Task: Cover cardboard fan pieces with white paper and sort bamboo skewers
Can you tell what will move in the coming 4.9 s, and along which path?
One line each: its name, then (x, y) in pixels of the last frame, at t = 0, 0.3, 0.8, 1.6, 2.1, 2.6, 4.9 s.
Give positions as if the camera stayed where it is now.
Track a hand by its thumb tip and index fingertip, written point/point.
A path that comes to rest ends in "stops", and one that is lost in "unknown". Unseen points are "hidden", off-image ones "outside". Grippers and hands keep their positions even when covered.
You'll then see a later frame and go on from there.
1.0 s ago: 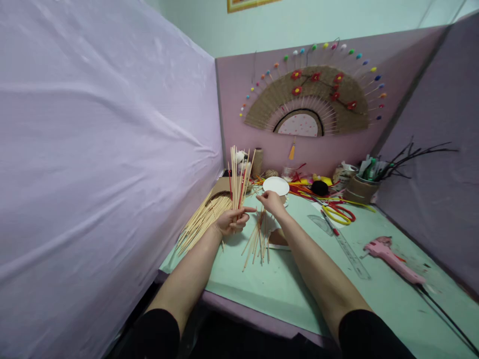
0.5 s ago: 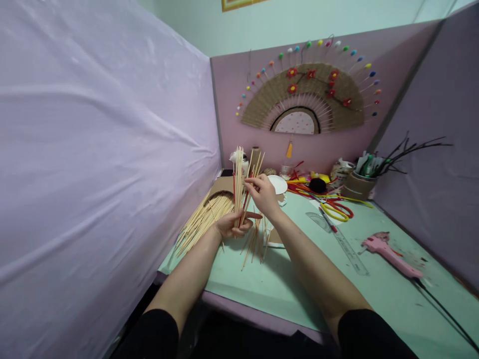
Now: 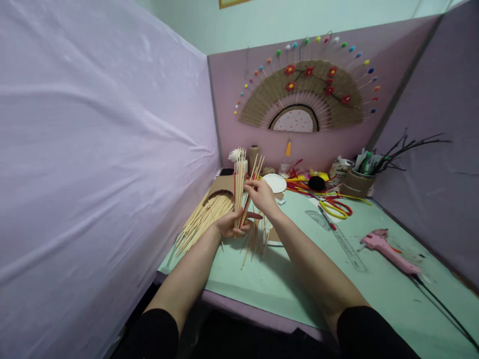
brown cardboard sheet with arch cutout: (223, 184) (223, 184) (223, 184) (223, 184) (223, 184) (223, 184) (235, 153)
right hand: (245, 185)/(243, 186) (244, 185)/(244, 187) (248, 187)/(246, 186) (249, 186)/(245, 184) (249, 184)/(248, 186) (250, 185)/(250, 181) (259, 162)/(262, 167)

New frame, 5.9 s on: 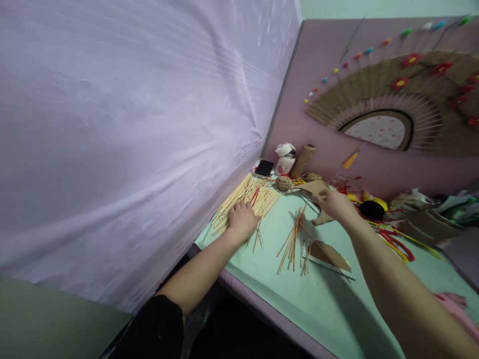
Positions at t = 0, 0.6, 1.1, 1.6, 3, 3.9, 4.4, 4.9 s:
brown cardboard sheet with arch cutout: (348, 190) (361, 202) stops
bundle of bamboo skewers: hidden hidden hidden hidden (237, 196) (336, 177) (312, 227) (293, 185)
left hand: (259, 216)/(250, 204) (259, 218)/(253, 207) (259, 221)/(256, 210) (258, 221)/(256, 211) (254, 219)/(253, 212) (256, 211)/(262, 203) (275, 203)/(275, 203) (298, 155)/(302, 160)

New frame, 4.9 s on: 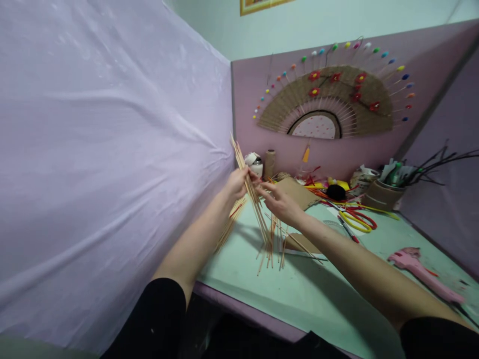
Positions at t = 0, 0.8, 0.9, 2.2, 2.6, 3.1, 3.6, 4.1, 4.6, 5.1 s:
bundle of bamboo skewers: (251, 191) (249, 183) (254, 186) (263, 190) (264, 190) (260, 189) (261, 189) (268, 194) (267, 194) (259, 191)
left hand: (248, 166)/(251, 170) (260, 203)/(257, 207) (263, 204)/(257, 209) (266, 213)/(259, 222) (266, 213)/(263, 222) (263, 211)/(264, 219) (264, 212)/(267, 219) (268, 218)/(271, 225) (268, 218)/(272, 227) (266, 217)/(269, 221)
right hand: (266, 200)/(256, 192) (276, 201)/(272, 203) (275, 198)/(271, 199) (277, 182)/(278, 180) (279, 183)/(280, 182) (267, 194)/(270, 197) (277, 181)/(281, 177) (286, 182)/(278, 179) (287, 181)/(281, 181) (285, 179)/(286, 182)

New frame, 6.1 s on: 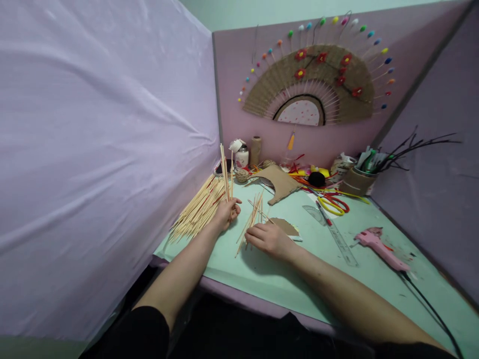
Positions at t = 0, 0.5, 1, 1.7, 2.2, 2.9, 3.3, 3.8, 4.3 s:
bundle of bamboo skewers: (227, 178) (234, 176) (237, 180) (224, 178) (235, 178) (242, 186) stops
single bamboo skewer: hidden hidden (249, 168) (272, 179) (255, 218) hidden hidden hidden hidden
left hand: (237, 198)/(240, 202) (243, 200)/(246, 205) (245, 205)/(254, 211) (236, 196)/(245, 197) (242, 202)/(253, 205) (243, 207)/(260, 213) stops
right hand: (251, 239)/(247, 242) (257, 223)/(248, 223) (245, 170)/(253, 168) (272, 163)/(275, 169) (256, 195)/(262, 197) (246, 177)/(249, 174) (249, 174)/(251, 172) (253, 172)/(253, 172) (248, 176)/(248, 175)

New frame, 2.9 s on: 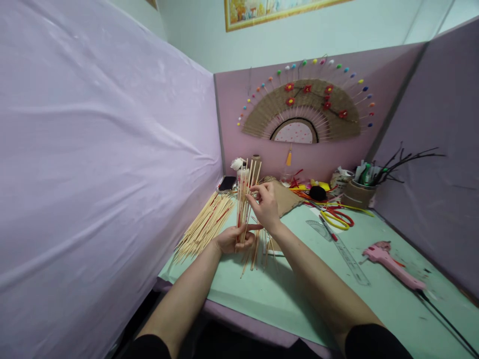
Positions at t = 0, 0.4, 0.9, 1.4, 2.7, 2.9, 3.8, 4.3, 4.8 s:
bundle of bamboo skewers: (245, 202) (244, 203) (244, 203) (242, 204) (236, 194) (233, 192) (237, 193) stops
left hand: (247, 223)/(263, 229) (246, 223)/(264, 230) (245, 222)/(263, 228) (244, 221)/(262, 227) (248, 216)/(241, 223) (243, 211)/(240, 223) (250, 218)/(246, 222) stops
right hand: (248, 194)/(250, 191) (251, 191)/(252, 189) (254, 189)/(254, 189) (250, 193)/(250, 192) (237, 208)/(240, 215) (239, 206)/(242, 212) (268, 182)/(267, 185) (270, 183)/(270, 187) (274, 180)/(271, 183)

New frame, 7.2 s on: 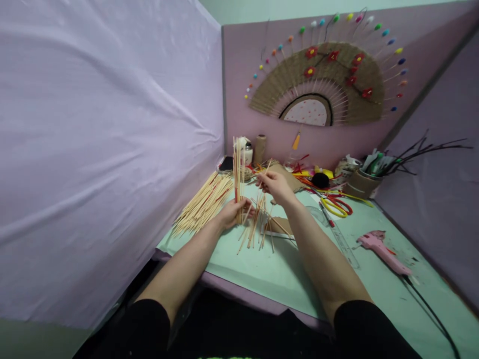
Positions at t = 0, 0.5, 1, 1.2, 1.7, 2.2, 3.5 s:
single bamboo skewer: (259, 181) (255, 217) hidden hidden hidden hidden hidden
single bamboo skewer: hidden hidden hidden (234, 179) (234, 182) (237, 189) (256, 217)
left hand: (248, 196)/(249, 202) (246, 196)/(250, 200) (246, 198)/(255, 204) (246, 198)/(256, 203) (252, 203)/(248, 209) (254, 204)/(246, 205) (243, 193)/(240, 197)
right hand: (256, 172)/(260, 180) (255, 200)/(264, 205) (251, 178)/(252, 181) (250, 179)/(251, 181) (241, 186)/(246, 189) (240, 191)/(244, 198) (264, 202)/(268, 206)

